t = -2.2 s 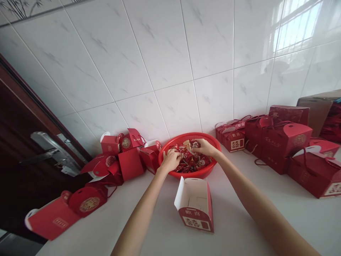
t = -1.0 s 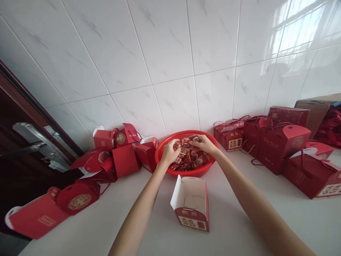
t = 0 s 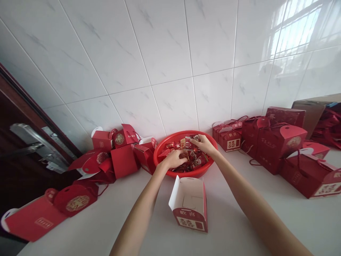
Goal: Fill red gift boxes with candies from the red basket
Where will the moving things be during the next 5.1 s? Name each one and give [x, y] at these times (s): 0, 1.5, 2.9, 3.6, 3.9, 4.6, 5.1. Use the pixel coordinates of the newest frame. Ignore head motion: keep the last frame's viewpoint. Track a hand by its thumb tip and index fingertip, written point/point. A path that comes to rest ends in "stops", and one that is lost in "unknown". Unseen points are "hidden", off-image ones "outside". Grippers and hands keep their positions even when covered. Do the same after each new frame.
handful of wrapped candies: [195, 139] [195, 137] [194, 140] [192, 142] [191, 142] [196, 137] [191, 163]
left hand: [187, 158]/[190, 157] [183, 155]/[186, 143] [185, 161]/[188, 157] [178, 145]/[180, 141] [181, 147]/[182, 141] [181, 148]/[181, 145] [181, 182]/[183, 170]
right hand: [188, 138]/[193, 143] [189, 138]/[192, 140] [187, 140]/[194, 144] [186, 142]/[192, 145] [186, 144]/[188, 144] [188, 139]/[190, 139] [190, 171]/[187, 167]

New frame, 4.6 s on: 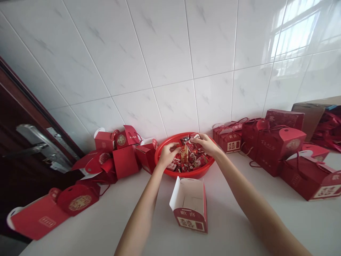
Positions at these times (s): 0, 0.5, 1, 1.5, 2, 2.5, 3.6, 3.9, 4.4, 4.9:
handful of wrapped candies: [196, 139] [191, 164] [192, 165] [185, 175] [187, 198] [187, 198] hidden hidden hidden hidden
left hand: [181, 149]/[181, 147] [181, 183]/[183, 172] [174, 186]/[175, 187] [173, 186]/[176, 185] [173, 188]/[176, 189] [178, 188]/[185, 188] [194, 216]/[199, 185] [188, 208]/[193, 195] [185, 209]/[176, 182] [186, 206]/[190, 197]
right hand: [188, 141]/[190, 141] [190, 173]/[187, 169] [186, 179]/[180, 178] [180, 183]/[173, 185] [189, 166]/[183, 164] [199, 209]/[199, 211] [197, 223]/[192, 218] [197, 223]/[191, 221] [200, 210]/[198, 210] [200, 203]/[194, 193]

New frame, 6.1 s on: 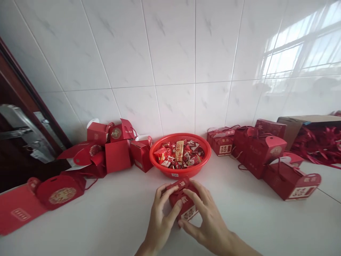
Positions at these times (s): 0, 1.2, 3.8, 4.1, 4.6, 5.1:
red gift box with cream double-happiness label: [183, 201] outside [316, 178] stops
red gift box with round gold emblem and cord handles: [61, 191] hidden [87, 200] [158, 193] [187, 200] [186, 198]
left hand: [179, 199]/[178, 187] [190, 215]/[194, 202] [104, 175]/[102, 184] [153, 187]/[158, 193] [183, 203]/[164, 209] [185, 213]/[181, 218]
right hand: [182, 218]/[183, 191] outside outside [167, 182]/[160, 184] [190, 193]/[189, 202] [204, 200]/[191, 187]

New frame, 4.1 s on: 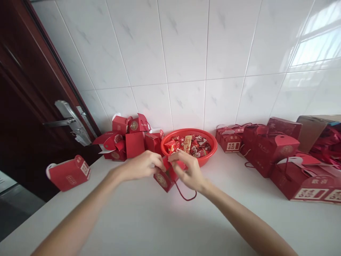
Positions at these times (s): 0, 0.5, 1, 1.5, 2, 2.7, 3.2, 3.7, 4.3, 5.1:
red gift box with round gold emblem and cord handles: [166, 176] [190, 186] [189, 184] [181, 187] [185, 194] stops
left hand: [162, 170]/[166, 175] [186, 185]/[170, 187] [187, 193]/[183, 197] [176, 191]/[164, 181] [181, 184]/[176, 175] [193, 154]/[194, 151] [192, 160]/[194, 160] [192, 142]/[191, 146] [188, 159]/[188, 161] [189, 146]/[190, 136]
right hand: [173, 166]/[167, 167] [192, 179]/[191, 186] [204, 186]/[194, 175] [198, 191]/[186, 175] [201, 147]/[196, 143] [201, 148]/[198, 144] [196, 140]/[195, 139] [192, 137]/[193, 137] [199, 137]/[201, 136] [196, 137]/[197, 137]

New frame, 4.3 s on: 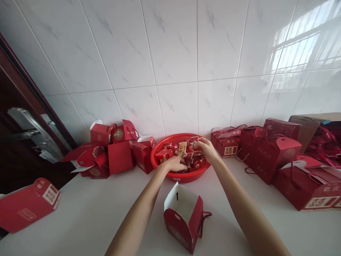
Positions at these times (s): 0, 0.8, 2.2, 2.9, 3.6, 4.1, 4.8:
handful of red and white wrapped candies: [196, 144] [194, 143] [189, 144] [195, 146] [192, 147] [190, 152] [182, 190]
left hand: [183, 170]/[184, 172] [184, 155]/[185, 143] [177, 143]/[177, 139] [179, 171]/[180, 162] [179, 147]/[180, 144] [175, 140]/[178, 143] [177, 182]/[179, 176]
right hand: [195, 144]/[197, 143] [191, 144]/[192, 144] [185, 145]/[185, 145] [192, 143]/[193, 142] [190, 145]/[191, 145] [187, 153]/[186, 151] [181, 200]/[185, 193]

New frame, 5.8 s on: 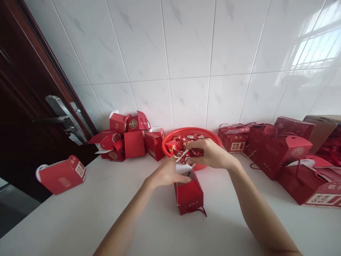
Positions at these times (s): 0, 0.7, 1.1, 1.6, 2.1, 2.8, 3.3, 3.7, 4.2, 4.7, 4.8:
handful of red and white wrapped candies: [186, 154] [181, 167] [182, 175] [182, 176] [183, 185] hidden hidden hidden hidden hidden hidden
left hand: [189, 178]/[192, 163] [184, 188]/[187, 172] [183, 192]/[187, 174] [181, 195]/[187, 166] [180, 193]/[185, 173] [186, 188]/[186, 174] [187, 189]/[187, 185] [186, 190]/[191, 185] [189, 188]/[192, 180] [192, 189]/[188, 181] [193, 190]/[188, 181]
right hand: [188, 160]/[187, 159] [182, 173]/[184, 169] [181, 165]/[173, 161] [175, 168]/[174, 162] [178, 172]/[177, 171] [198, 183]/[198, 167] [200, 171]/[199, 171] [198, 174]/[197, 173] [195, 181]/[192, 181] [208, 183]/[207, 180] [209, 186]/[208, 182]

